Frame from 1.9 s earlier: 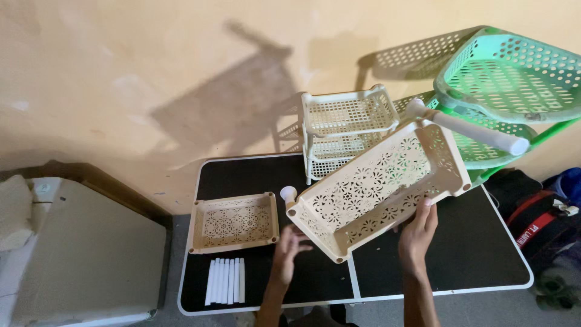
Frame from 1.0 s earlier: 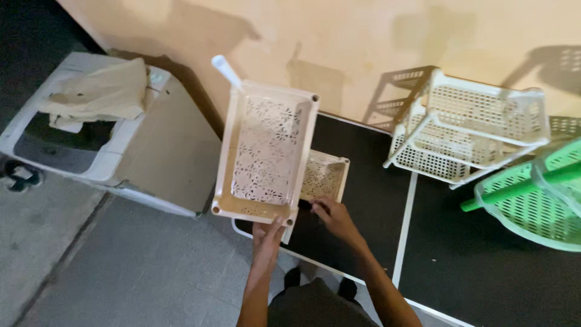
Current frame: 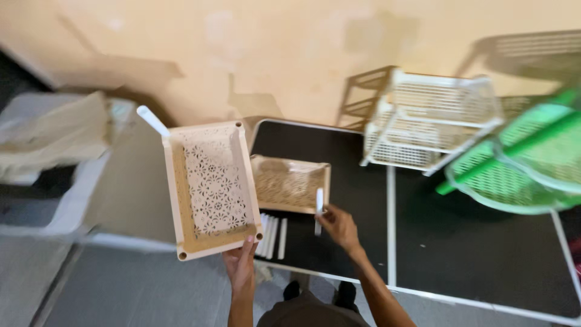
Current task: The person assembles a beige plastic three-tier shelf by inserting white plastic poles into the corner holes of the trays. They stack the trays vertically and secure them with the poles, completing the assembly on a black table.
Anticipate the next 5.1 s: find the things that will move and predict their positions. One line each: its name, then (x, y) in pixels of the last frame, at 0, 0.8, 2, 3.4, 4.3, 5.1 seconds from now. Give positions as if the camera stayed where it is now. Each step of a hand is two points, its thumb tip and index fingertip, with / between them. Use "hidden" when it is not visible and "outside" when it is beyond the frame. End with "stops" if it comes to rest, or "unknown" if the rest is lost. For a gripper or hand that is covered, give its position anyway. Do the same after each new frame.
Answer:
beige plastic tray with white feet: (212, 189) (355, 118) (398, 164) (408, 157) (207, 217) (163, 255)
white plastic pole: (319, 211) (473, 192) (418, 222) (557, 190) (282, 168) (221, 183)
white plastic pole: (282, 238) (282, 238) (282, 238) (282, 238) (282, 238) (295, 236)
left hand: (251, 240)/(231, 228) (366, 194)/(341, 168) (388, 193)/(367, 178) (328, 199)/(351, 179) (255, 245)/(240, 235) (220, 265)/(197, 263)
right hand: (317, 217)/(321, 210) (447, 197)/(453, 187) (417, 234)/(416, 220) (466, 211)/(457, 198) (294, 220)/(291, 217) (290, 237)/(295, 231)

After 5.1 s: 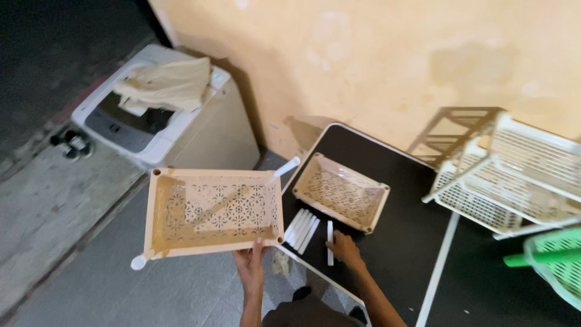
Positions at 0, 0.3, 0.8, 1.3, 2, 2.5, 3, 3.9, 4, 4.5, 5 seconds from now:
beige plastic tray with white feet: (216, 211) (283, 144) (417, 139) (429, 153) (407, 155) (410, 153) (452, 157) (449, 185) (444, 186) (426, 229) (441, 256)
white plastic pole: (286, 167) (382, 119) outside outside (525, 167) (523, 180) (525, 227) (504, 255) (498, 255) (394, 326) outside
white plastic pole: (330, 243) (404, 192) (552, 261) (543, 274) (556, 284) outside (463, 262) (452, 282) (450, 279) (334, 240) (349, 246)
left hand: (258, 240)/(240, 230) (321, 194)/(303, 177) (449, 223)/(422, 179) (454, 236)/(432, 196) (430, 226)/(406, 193) (423, 221)/(403, 190) (429, 224)/(419, 194) (421, 243)/(408, 213) (416, 241)/(407, 214) (365, 222)/(372, 219) (370, 231)/(375, 234)
right hand: (325, 241)/(332, 238) (402, 208)/(401, 194) (531, 264)/(533, 248) (512, 273)/(528, 264) (542, 287)/outside (554, 297)/(579, 297) (484, 296)/(478, 266) (459, 293)/(452, 280) (456, 294)/(452, 279) outside (565, 275)/(544, 259)

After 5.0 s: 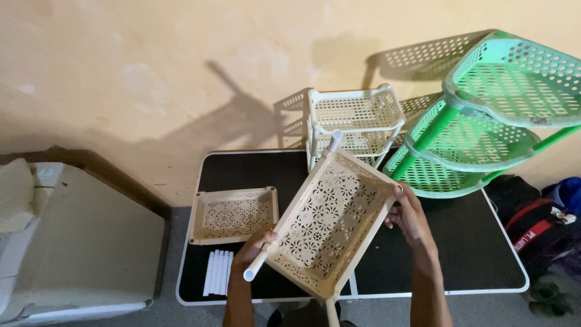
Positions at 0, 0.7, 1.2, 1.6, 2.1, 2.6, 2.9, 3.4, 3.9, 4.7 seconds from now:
beige plastic tray with white feet: (331, 223) (289, 188) (176, 240) outside outside (176, 193) (246, 161) (279, 173) (299, 202) (296, 192)
white plastic pole: (332, 313) (223, 253) outside outside outside (80, 290) (164, 236) (232, 270) (275, 302) (279, 276)
white plastic pole: (255, 264) (207, 166) (59, 255) outside outside (52, 147) (162, 94) (235, 124) (329, 224) (319, 174)
white plastic pole: (230, 272) (230, 272) (230, 272) (230, 272) (245, 276) (322, 195) (381, 205) (370, 210) (359, 210) (353, 228)
left hand: (274, 236)/(284, 235) (317, 224)/(312, 205) (225, 255)/(207, 244) outside outside (226, 225)/(198, 212) (284, 202)/(265, 184) (316, 211)/(307, 203) (320, 217)/(319, 208) (307, 217)/(307, 209)
right hand: (400, 189)/(388, 184) (359, 212)/(350, 204) (270, 232)/(265, 225) (229, 264)/(239, 269) (241, 270)/(248, 266) (329, 206)/(326, 192) (381, 214)/(382, 202) (380, 224)/(379, 211) (367, 228)/(364, 209) (376, 209)/(353, 217)

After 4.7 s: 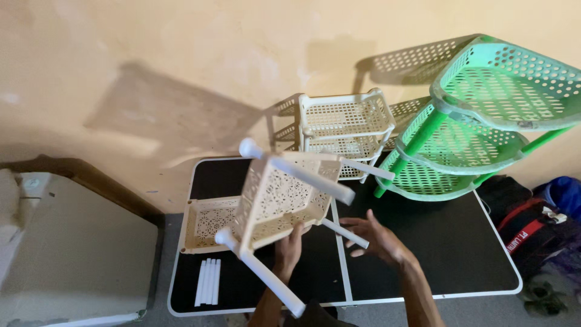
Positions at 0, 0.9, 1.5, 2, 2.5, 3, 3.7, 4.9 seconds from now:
beige plastic tray with white feet: (289, 198) (300, 195) (326, 235) (353, 207) (328, 218) (336, 241) (337, 245) (337, 255)
white plastic pole: (272, 283) (231, 174) (303, 157) (414, 139) (388, 164) (392, 197) (378, 210) (379, 217)
white plastic pole: (311, 179) (282, 119) (381, 171) (450, 213) (414, 243) (407, 276) (389, 265) hidden
white plastic pole: (345, 233) (342, 262) (284, 307) (295, 215) (265, 197) (277, 203) (293, 212) (296, 219)
left hand: (300, 223)/(300, 215) (293, 230)/(272, 211) (292, 235)/(299, 221) (249, 229)/(265, 224) (276, 244)/(285, 227) (284, 248)/(285, 239) (299, 246)/(296, 237) (179, 232)/(171, 224)
right hand: (368, 214)/(346, 222) (351, 230)/(350, 215) (361, 221)/(361, 209) (381, 227)/(381, 217) (376, 253)/(370, 250) (397, 249)/(388, 241) (387, 246)/(378, 242) (239, 220)/(242, 205)

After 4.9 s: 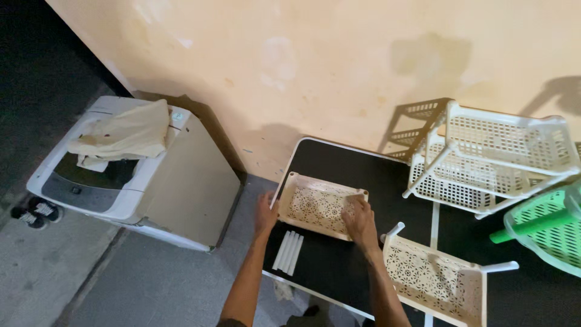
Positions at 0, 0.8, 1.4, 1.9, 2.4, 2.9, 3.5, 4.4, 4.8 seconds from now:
beige plastic tray with white feet: (436, 280) (436, 280) (436, 280) (436, 280) (436, 280) (436, 280) (436, 280) (431, 278) (426, 270)
white plastic pole: (395, 231) (395, 231) (395, 231) (395, 231) (395, 231) hidden hidden (391, 227) (390, 208)
beige perforated plastic tray: (321, 206) (323, 207) (341, 177) (476, 214) (538, 224) (485, 252) (499, 272) (561, 296) (578, 313)
left hand: (278, 199)/(273, 189) (283, 205)/(280, 198) (282, 181)/(281, 184) (392, 202)/(387, 207) (435, 222)/(428, 196) (398, 220)/(399, 202) (426, 227)/(442, 216) (390, 296)/(387, 274) (382, 266)/(378, 262)
right hand: (342, 210)/(348, 196) (359, 216)/(362, 213) (397, 188)/(402, 183) (571, 249)/(567, 239) outside outside outside outside outside

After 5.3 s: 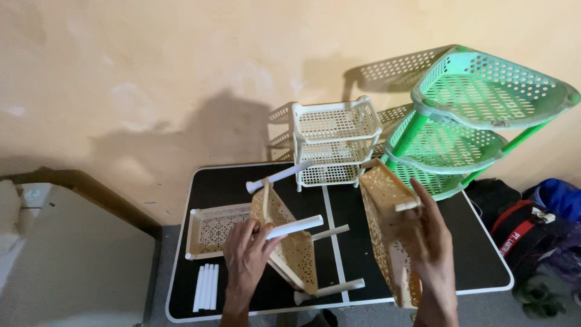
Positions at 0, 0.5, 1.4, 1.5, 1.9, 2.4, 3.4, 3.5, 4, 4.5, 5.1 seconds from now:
beige plastic tray with white feet: (283, 241) (296, 251) (311, 260) (309, 264) (316, 261) (298, 232) (292, 270) (292, 270) (286, 270) (279, 255) (272, 245)
white plastic pole: (329, 233) (336, 243) (351, 256) (348, 258) (353, 255) (332, 234) (305, 204) (305, 202) (302, 199) (296, 196) (301, 186)
white plastic pole: (339, 288) hidden hidden hidden hidden (349, 294) (319, 256) (318, 252) (311, 249) (309, 243) hidden
white plastic pole: (289, 172) (301, 158) (312, 172) (313, 175) (316, 174) (323, 187) (287, 229) stops
beige perforated plastic tray: (392, 232) (354, 205) (349, 204) (350, 208) (354, 206) (360, 238) (342, 249) (341, 247) (335, 246) (333, 243) (333, 242)
left hand: (282, 238)/(268, 227) (292, 237)/(270, 226) (337, 222)/(326, 213) (339, 223)/(328, 212) (334, 224)/(328, 213) (350, 272)/(345, 258) (317, 222)/(314, 212) (318, 222)/(314, 213) (315, 226)/(313, 218) (315, 231)/(315, 218) (318, 230)/(321, 216)
right hand: (408, 216)/(417, 184) (349, 223)/(373, 201) (353, 220)/(364, 197) (350, 225)/(357, 203) (354, 232)/(359, 207) (354, 183)/(353, 168) (331, 223)/(329, 209) (334, 222)/(330, 208) (324, 223)/(323, 207) (326, 230)/(333, 207) (333, 230)/(337, 214)

